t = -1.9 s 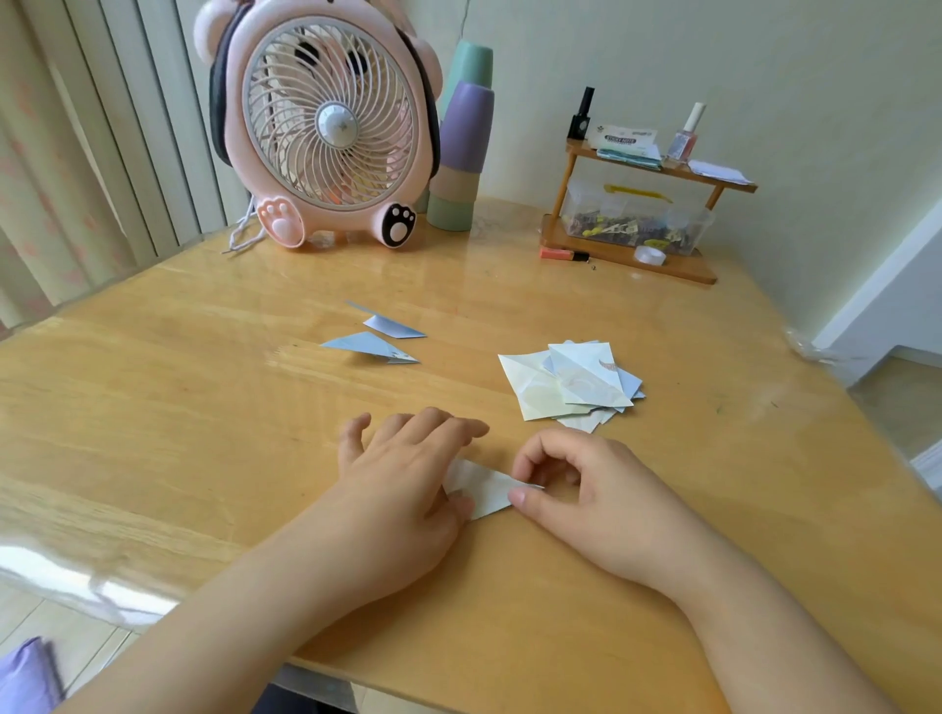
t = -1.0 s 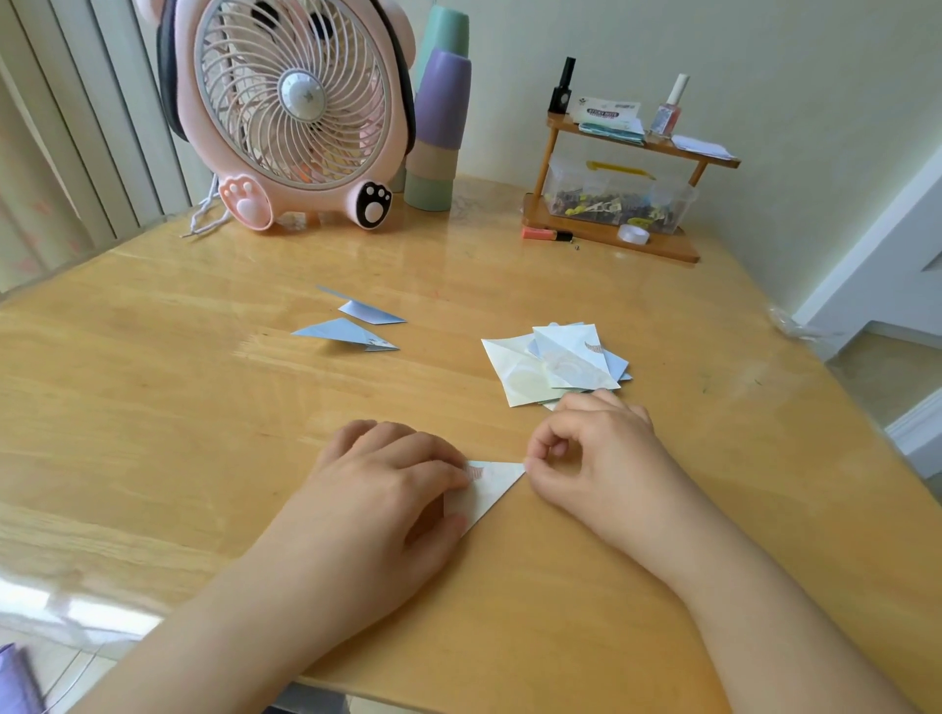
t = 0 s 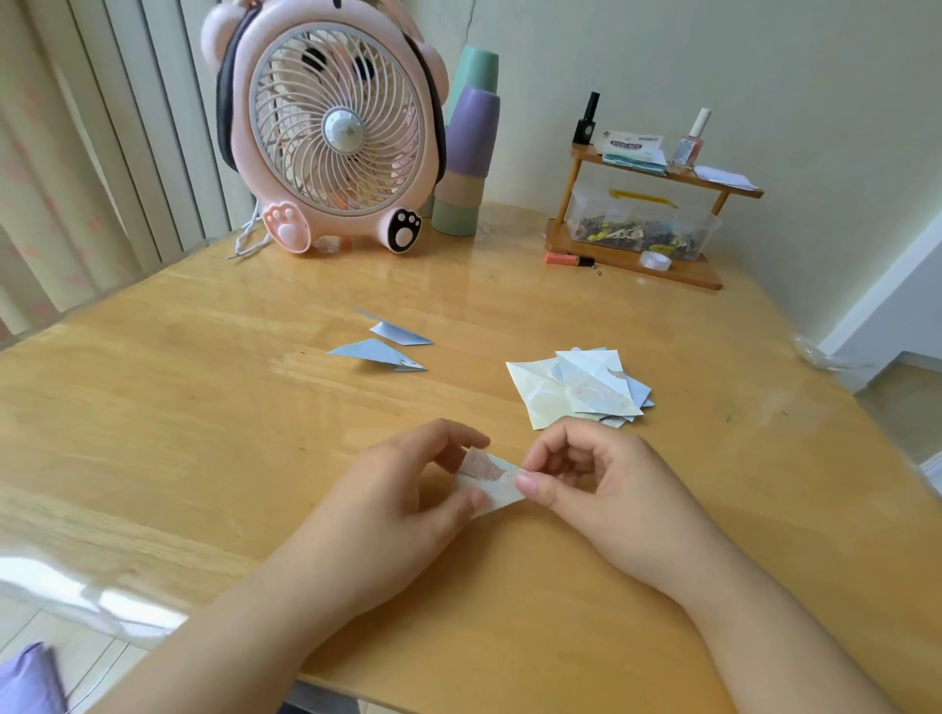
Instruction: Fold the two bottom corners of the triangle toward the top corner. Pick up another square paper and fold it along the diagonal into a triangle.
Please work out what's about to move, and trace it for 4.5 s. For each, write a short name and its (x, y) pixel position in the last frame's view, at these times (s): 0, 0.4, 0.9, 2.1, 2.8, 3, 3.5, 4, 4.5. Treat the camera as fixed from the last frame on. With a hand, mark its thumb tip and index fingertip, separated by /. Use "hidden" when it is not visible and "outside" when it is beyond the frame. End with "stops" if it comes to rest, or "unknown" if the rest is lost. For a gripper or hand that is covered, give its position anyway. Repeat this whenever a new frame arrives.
white folded paper triangle with brown patch: (492, 481) (384, 351) hidden (376, 362) stops
pale blue and white patterned origami paper: (596, 383) (596, 383) (598, 380) (564, 342) (572, 352) (565, 375) (572, 408) (568, 417) (555, 425)
left hand: (485, 485)/(499, 451) (367, 345)/(381, 306) (437, 353)/(434, 317) (547, 380)/(580, 349) (592, 380)/(533, 373) (574, 400)/(533, 339) (602, 403)/(602, 368) (612, 418)/(595, 387) (588, 414)/(591, 390)
right hand: (510, 479)/(525, 478) (548, 437)/(549, 426) (588, 412)/(600, 367) (607, 399)/(609, 347) (623, 383)/(620, 391) (621, 382)/(631, 384) (616, 387)/(631, 368) (616, 393)/(631, 393) (609, 405)/(618, 407)

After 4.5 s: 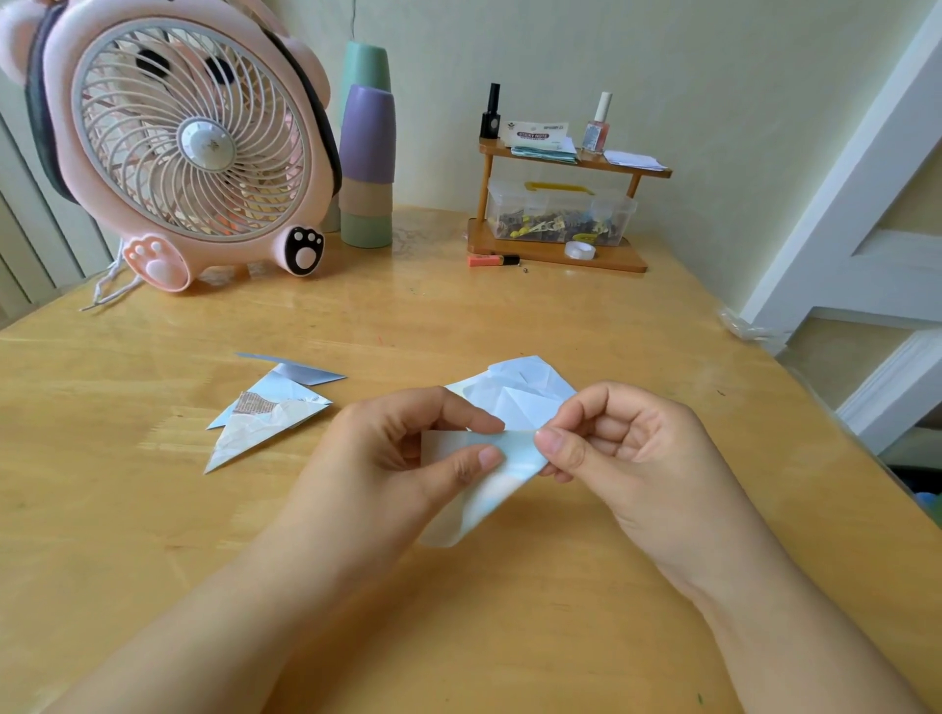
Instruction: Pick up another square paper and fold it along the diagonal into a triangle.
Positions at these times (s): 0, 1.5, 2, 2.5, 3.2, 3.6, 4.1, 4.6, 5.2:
pale blue and white patterned origami paper: (474, 477) (481, 475) (483, 478) (477, 471) (476, 477) (469, 470) (471, 466) (476, 488) (437, 587)
left hand: (510, 459)/(512, 425) (508, 453)/(518, 406) (510, 454)/(523, 414) (502, 447)/(514, 420) (503, 450)/(515, 431) (494, 443)/(503, 422) (498, 447)/(503, 406) (502, 462)/(512, 436) (441, 536)/(443, 517)
right hand: (535, 440)/(547, 438) (548, 422)/(546, 461) (548, 424)/(559, 462) (563, 371)/(538, 434) (545, 423)/(550, 466) (581, 382)/(542, 427) (550, 421)/(554, 455) (523, 440)/(530, 466) (463, 525)/(495, 544)

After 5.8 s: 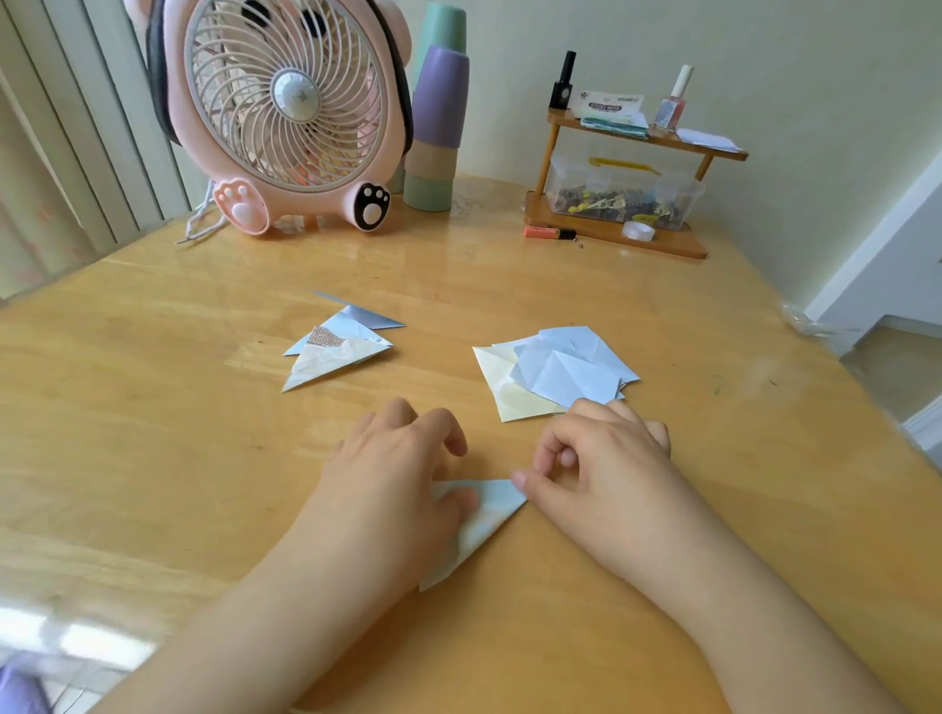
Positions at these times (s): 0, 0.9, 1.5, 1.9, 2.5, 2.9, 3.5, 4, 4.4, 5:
pale blue and white patterned origami paper: (474, 520) (475, 521) (457, 534) (456, 536) (467, 525) (459, 528) (466, 520) (460, 527) (452, 491) (454, 505)
left hand: (481, 462)/(474, 429) (475, 528)/(479, 513) (457, 508)/(473, 512) (456, 509)/(474, 511) (483, 563)/(485, 507) (479, 572)/(487, 505) (475, 566)/(479, 440) (484, 557)/(496, 444) (491, 504)/(470, 469) (462, 482)/(475, 456)
right hand: (502, 459)/(532, 467) (523, 480)/(538, 488) (469, 545)/(488, 551) (466, 555)/(484, 562) (515, 490)/(536, 499) (482, 533)/(503, 538) (519, 471)/(524, 466) (485, 496)/(504, 487) (506, 459)/(498, 422) (499, 450)/(494, 411)

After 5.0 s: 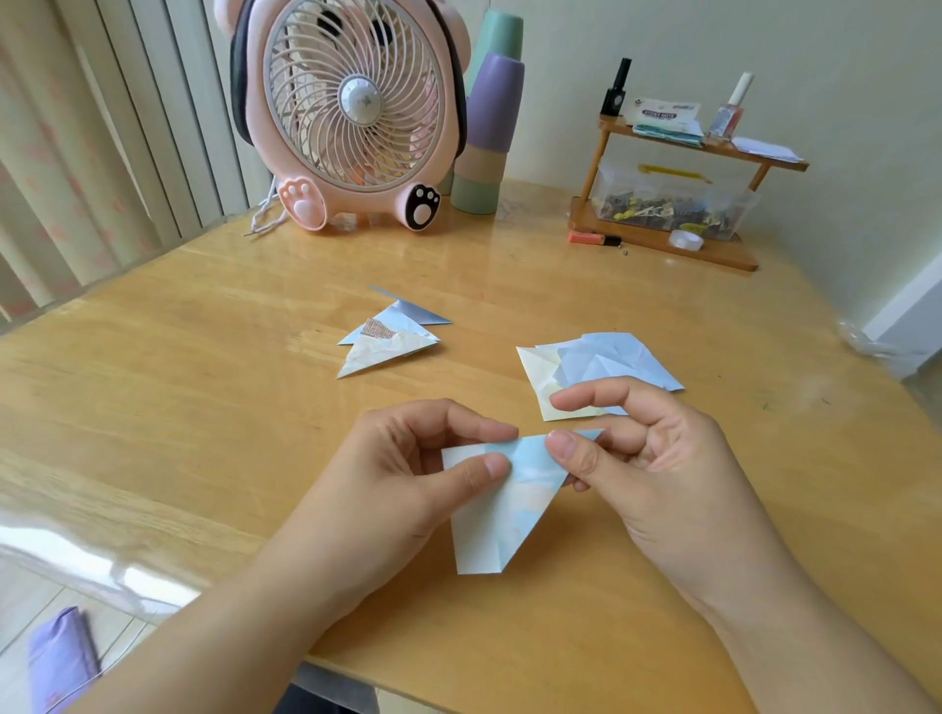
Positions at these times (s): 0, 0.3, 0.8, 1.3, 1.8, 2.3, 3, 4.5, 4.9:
pale blue and white patterned origami paper: (505, 492) (503, 498) (489, 481) (486, 467) (481, 467) (499, 505) (516, 541) (517, 546) (514, 550)
left hand: (514, 470)/(526, 448) (510, 468)/(524, 447) (492, 448)/(500, 429) (486, 440)/(491, 425) (481, 439)/(483, 424) (509, 471)/(505, 457) (494, 585)/(483, 556) (479, 594)/(492, 550) (477, 591)/(490, 548)
right hand: (552, 442)/(546, 406) (548, 443)/(542, 407) (499, 473)/(509, 504) (464, 491)/(493, 527) (469, 483)/(505, 536) (527, 439)/(532, 463) (501, 475)/(521, 494) (530, 505)/(549, 513) (527, 541)/(544, 550)

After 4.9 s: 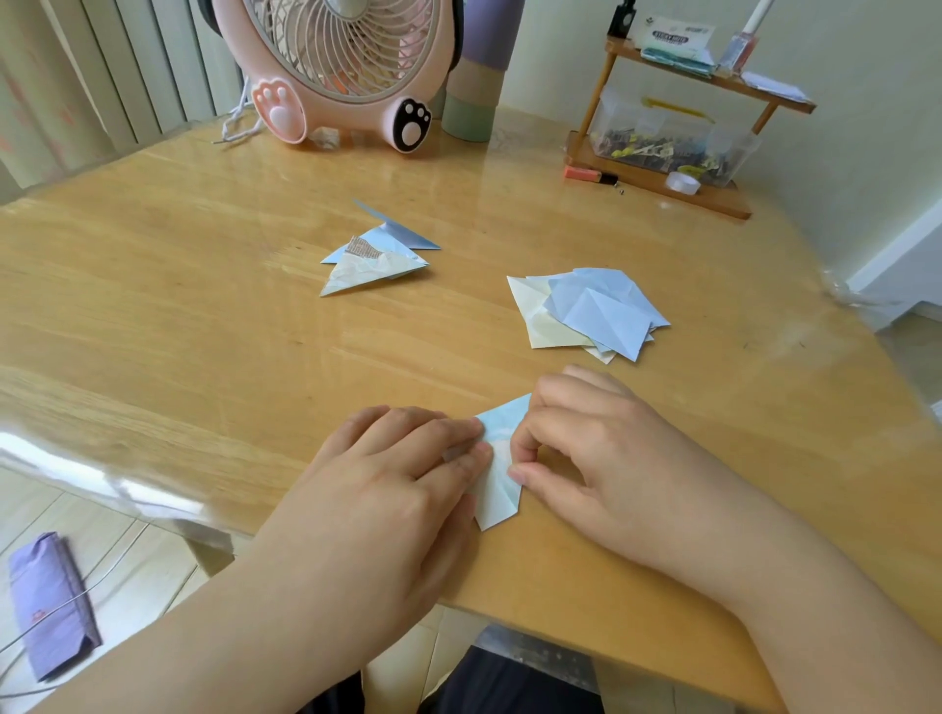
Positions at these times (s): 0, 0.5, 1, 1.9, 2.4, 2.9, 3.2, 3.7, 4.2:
pale blue and white patterned origami paper: (499, 462) (506, 457) (504, 447) (513, 347) (508, 337) (499, 308) (489, 311) (482, 320) (500, 428)
left hand: (463, 496)/(475, 463) (461, 498)/(476, 468) (481, 507)/(494, 461) (469, 379)/(514, 334) (496, 386)/(518, 314) (514, 365)/(506, 348) (480, 358)/(452, 343) (464, 342)/(429, 320) (439, 421)/(463, 438)
right hand: (512, 453)/(528, 463) (522, 440)/(538, 453) (502, 384)/(519, 334) (582, 356)/(529, 334) (535, 398)/(527, 330) (507, 357)/(525, 342) (520, 351)/(549, 348) (516, 342)/(521, 308) (528, 413)/(511, 413)

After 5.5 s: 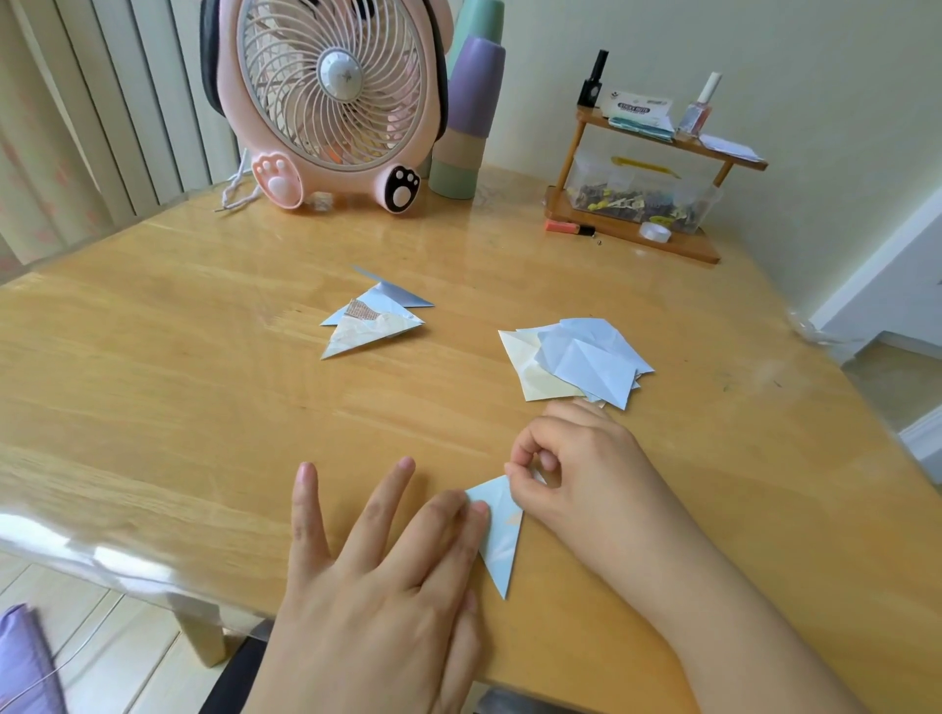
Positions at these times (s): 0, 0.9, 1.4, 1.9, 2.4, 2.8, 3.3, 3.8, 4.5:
pale blue and white patterned origami paper: (500, 526) (494, 528) (508, 514) (515, 504) (516, 505) (513, 481) (527, 394) (510, 368) (506, 359)
left hand: (457, 590)/(468, 512) (446, 589)/(457, 554) (515, 599)/(466, 529) (507, 553)/(461, 537) (516, 567)/(460, 553) (471, 502)/(465, 512) (482, 326)/(490, 322) (528, 382)/(539, 362) (542, 399)/(526, 368)
right hand: (515, 469)/(519, 479) (496, 474)/(503, 485) (547, 430)/(551, 441) (528, 452)/(525, 452) (531, 453)/(517, 461) (524, 449)/(515, 459) (570, 432)/(567, 385) (542, 447)/(520, 386) (543, 423)/(526, 410)

